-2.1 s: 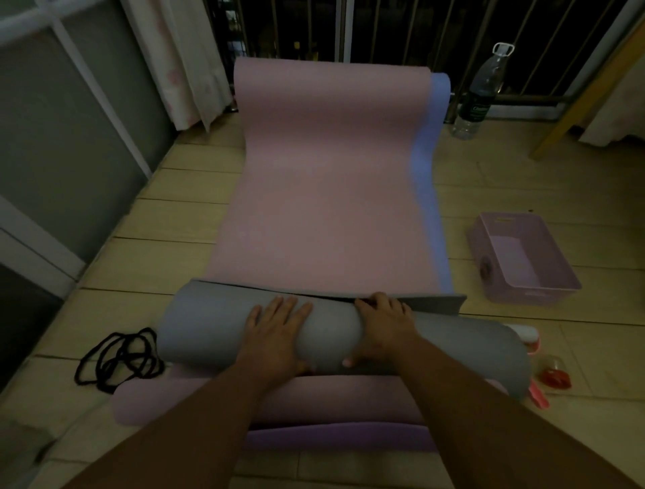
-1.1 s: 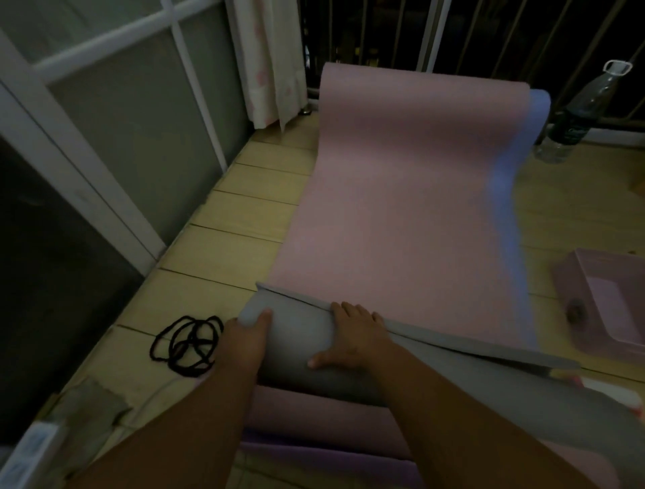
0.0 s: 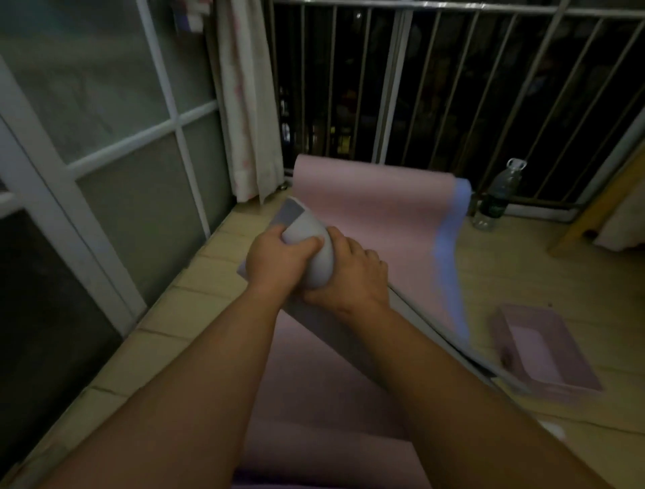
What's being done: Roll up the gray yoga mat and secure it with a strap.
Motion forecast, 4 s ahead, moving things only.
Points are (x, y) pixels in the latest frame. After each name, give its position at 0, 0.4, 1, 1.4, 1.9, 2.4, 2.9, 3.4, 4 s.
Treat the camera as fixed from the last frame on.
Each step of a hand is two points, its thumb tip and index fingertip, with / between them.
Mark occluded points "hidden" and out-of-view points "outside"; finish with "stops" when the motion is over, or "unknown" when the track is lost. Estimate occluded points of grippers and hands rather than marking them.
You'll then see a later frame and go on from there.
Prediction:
gray yoga mat: (355, 338) (396, 303) (425, 282) (416, 285) (420, 287) (417, 291) (402, 291) (359, 298) (213, 300)
left hand: (320, 235)/(302, 233) (478, 103)/(428, 133) (417, 73)/(407, 82) (384, 118)/(392, 101) (397, 128)/(403, 124) (400, 150)/(398, 98) (373, 155)/(369, 119) (292, 163)/(299, 138) (124, 223)/(144, 207)
right hand: (299, 290)/(328, 226) (360, 195)/(442, 132) (534, 131)/(537, 120) (499, 144)/(495, 125) (477, 134)/(498, 117) (477, 150)/(495, 132) (477, 149)/(458, 131) (371, 133)/(360, 136) (153, 163)/(155, 174)

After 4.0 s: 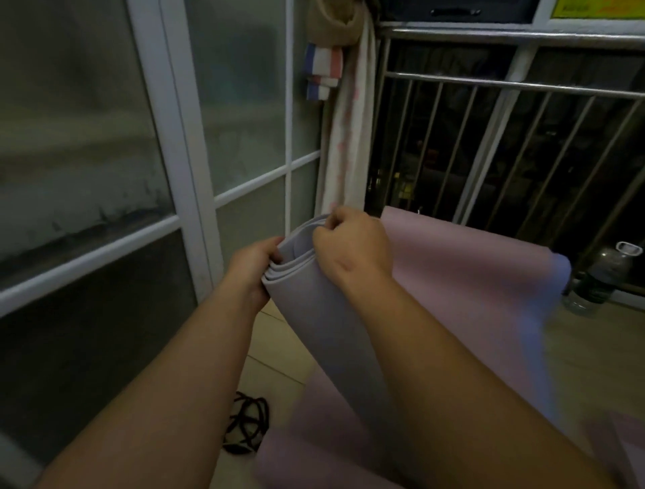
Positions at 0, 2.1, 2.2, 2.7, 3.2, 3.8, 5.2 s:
gray yoga mat: (345, 348) (293, 382) (296, 378) (390, 355) (519, 353) (568, 367) (556, 348)
black elastic strap: hidden (242, 410) (243, 406) (294, 308) (431, 255) (583, 207) (580, 231)
left hand: (277, 262)/(295, 251) (235, 396)/(235, 393) (239, 390)/(239, 386) (288, 297)/(296, 290) (433, 219)/(449, 209) (559, 215)/(583, 180) (546, 219)/(578, 209)
right hand: (327, 223)/(323, 231) (237, 315)/(254, 323) (242, 309)/(259, 319) (350, 255)/(360, 267) (597, 225)/(605, 266) outside (615, 221)/(612, 251)

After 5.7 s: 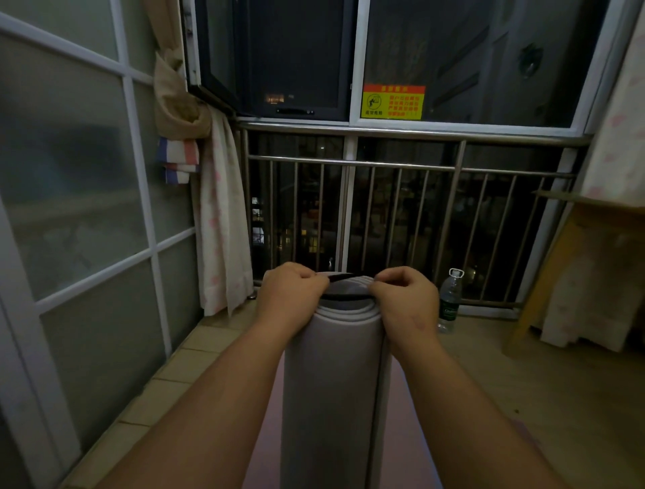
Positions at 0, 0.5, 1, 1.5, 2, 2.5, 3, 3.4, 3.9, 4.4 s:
left hand: (321, 278)/(322, 301) (321, 286)/(317, 294) (310, 271)/(318, 260) (303, 288)/(310, 297) (306, 275)/(312, 288) (305, 267)/(323, 263) (293, 282)/(312, 273) (292, 284)/(310, 273) (303, 291)/(316, 283) (294, 272)/(310, 268)
right hand: (369, 285)/(373, 282) (383, 282)/(371, 278) (382, 282)/(366, 277) (385, 291)/(375, 300) (384, 284)/(375, 287) (398, 289)/(376, 290) (393, 303)/(373, 285) (388, 292)/(375, 281) stops

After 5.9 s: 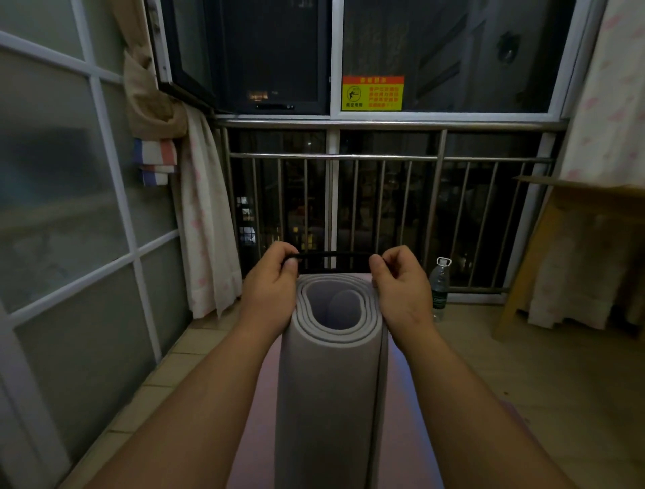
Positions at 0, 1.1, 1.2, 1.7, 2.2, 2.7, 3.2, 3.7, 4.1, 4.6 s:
black elastic strap: (333, 255) (336, 272) (337, 272) (339, 274) (341, 276) (339, 277) (338, 277) (337, 277) (334, 280) (327, 283)
left hand: (291, 256)/(303, 258) (292, 261)/(302, 275) (292, 261)/(302, 276) (304, 265)/(310, 280) (312, 267)/(311, 285) (299, 254)/(307, 278) (303, 255)/(309, 280) (297, 262)/(304, 275) (286, 251)/(294, 277) (274, 266)/(295, 283)
right hand: (372, 257)/(378, 271) (370, 276)/(370, 272) (372, 276)/(371, 275) (375, 273)/(378, 272) (377, 278)/(377, 281) (375, 285)/(370, 289) (374, 282)/(364, 289) (367, 285)/(363, 290) (374, 289)/(370, 296) (371, 294)/(375, 303)

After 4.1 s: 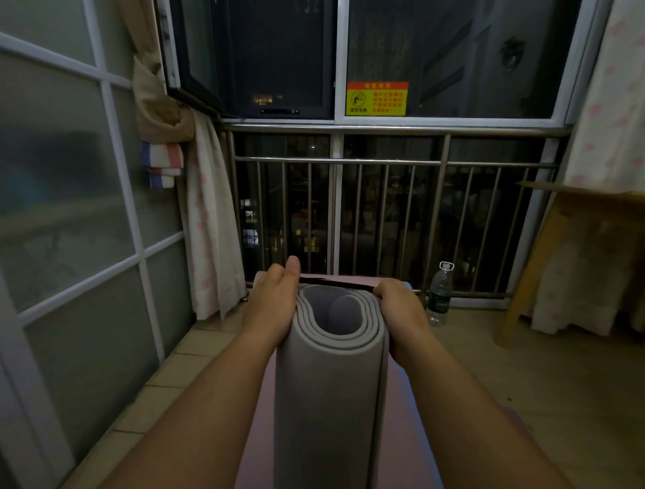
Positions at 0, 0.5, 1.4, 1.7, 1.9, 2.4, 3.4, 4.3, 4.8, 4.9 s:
gray yoga mat: (330, 395) (328, 398) (327, 397) (317, 393) (321, 394) (335, 395) (317, 388) (320, 386) stops
black elastic strap: (338, 283) (331, 286) (327, 294) (322, 293) (329, 294) (345, 296) (322, 288) (324, 289) (323, 301) (319, 299)
left hand: (291, 254)/(298, 280) (278, 269)/(299, 286) (305, 274)/(290, 290) (288, 270)/(273, 287) (296, 269)/(282, 288) (312, 317)/(310, 307) (306, 294)/(288, 285) (308, 288)/(285, 289) (307, 288)/(283, 296) (312, 288)/(288, 292)
right hand: (377, 293)/(373, 300) (374, 297)/(378, 306) (351, 283)/(344, 300) (350, 349)/(347, 308) (343, 337)/(357, 306) (351, 311)/(378, 302) (357, 317)/(372, 311) (341, 293)/(361, 296) (344, 311)/(370, 319) (350, 302)/(369, 320)

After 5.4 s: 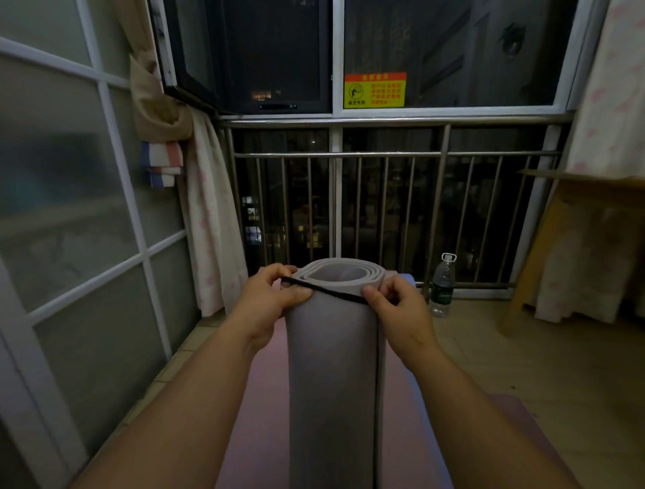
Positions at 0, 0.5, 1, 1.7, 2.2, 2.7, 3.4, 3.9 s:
black elastic strap: (329, 291) (329, 293) (332, 293) (322, 301) (328, 312) (332, 314) stops
left hand: (312, 292)/(298, 286) (301, 295)/(299, 286) (308, 292)/(297, 286) (290, 291)/(284, 312) (288, 303)/(302, 293) (297, 302)/(300, 300) (286, 301)/(286, 302) (292, 300)/(295, 301)
right hand: (365, 288)/(378, 302) (369, 288)/(382, 303) (373, 287)/(383, 303) (357, 290)/(371, 306) (360, 298)/(386, 311) (372, 315)/(393, 308) (373, 309)/(397, 308) (378, 302)/(387, 293)

